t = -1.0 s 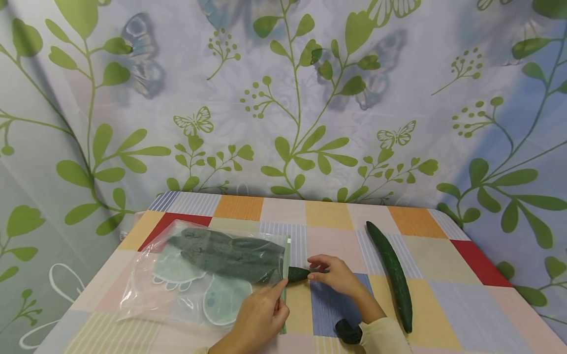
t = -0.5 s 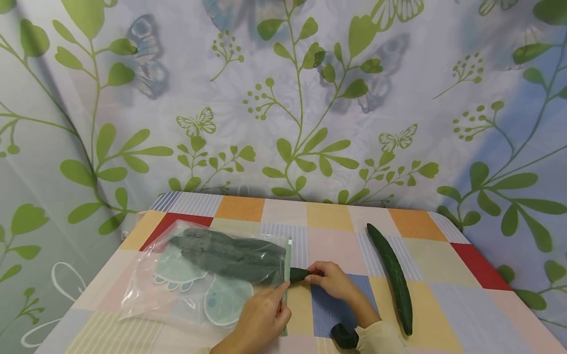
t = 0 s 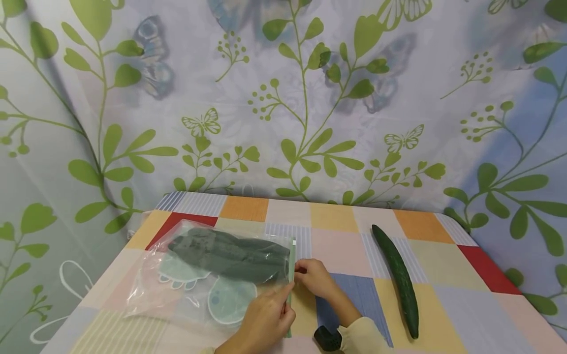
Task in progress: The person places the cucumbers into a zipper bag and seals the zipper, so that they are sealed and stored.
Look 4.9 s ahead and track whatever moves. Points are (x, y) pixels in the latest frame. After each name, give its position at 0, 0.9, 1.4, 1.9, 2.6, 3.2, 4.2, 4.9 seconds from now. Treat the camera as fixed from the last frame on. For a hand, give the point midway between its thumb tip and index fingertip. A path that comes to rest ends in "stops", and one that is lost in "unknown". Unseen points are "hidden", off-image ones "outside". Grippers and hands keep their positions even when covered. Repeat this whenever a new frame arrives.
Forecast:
dark green cucumber: (237, 265) (231, 264) (229, 263) (221, 270) stops
right hand: (294, 277) (296, 280) (296, 280) (300, 281) (323, 289) (356, 295) (411, 310) (431, 302)

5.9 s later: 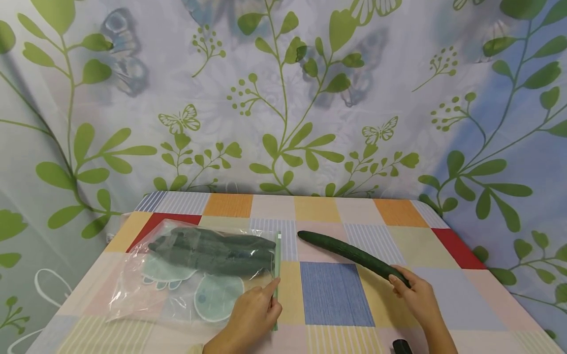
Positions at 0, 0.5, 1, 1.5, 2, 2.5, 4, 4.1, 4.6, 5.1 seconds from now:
dark green cucumber: (356, 255) (345, 264) (341, 272) (329, 277) (291, 270) (249, 267) (231, 261) (230, 261) (224, 261) (215, 258)
right hand: (394, 272) (389, 278) (384, 281) (374, 284) (336, 277) (297, 272) (295, 276) (295, 275) (289, 272) (278, 271)

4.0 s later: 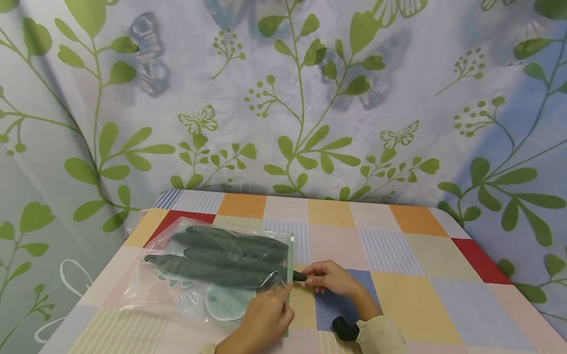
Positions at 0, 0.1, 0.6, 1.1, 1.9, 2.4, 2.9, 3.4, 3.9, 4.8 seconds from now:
dark green cucumber: (245, 262) (244, 261) (238, 261) (230, 258) (227, 258) (227, 259) (227, 259) (227, 259) hidden hidden
left hand: (294, 298) (294, 298) (294, 299) (294, 298) (294, 300) (297, 301) (299, 315) (287, 302) (293, 256) (293, 234)
right hand: (308, 279) (308, 279) (302, 275) (291, 273) (296, 271) (300, 269) (303, 264) (303, 261) (304, 250) (295, 238)

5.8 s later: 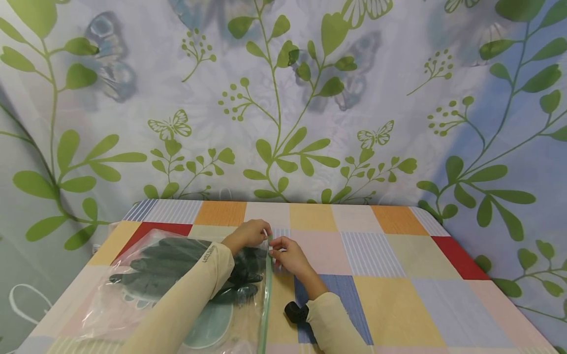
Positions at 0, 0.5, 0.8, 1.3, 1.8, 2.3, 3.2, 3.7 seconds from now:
left hand: (271, 239) (270, 237) (270, 237) (270, 238) (271, 239) (267, 227) stops
right hand: (273, 249) (272, 253) (272, 256) (272, 261) (273, 264) (271, 278) (270, 300) (268, 313)

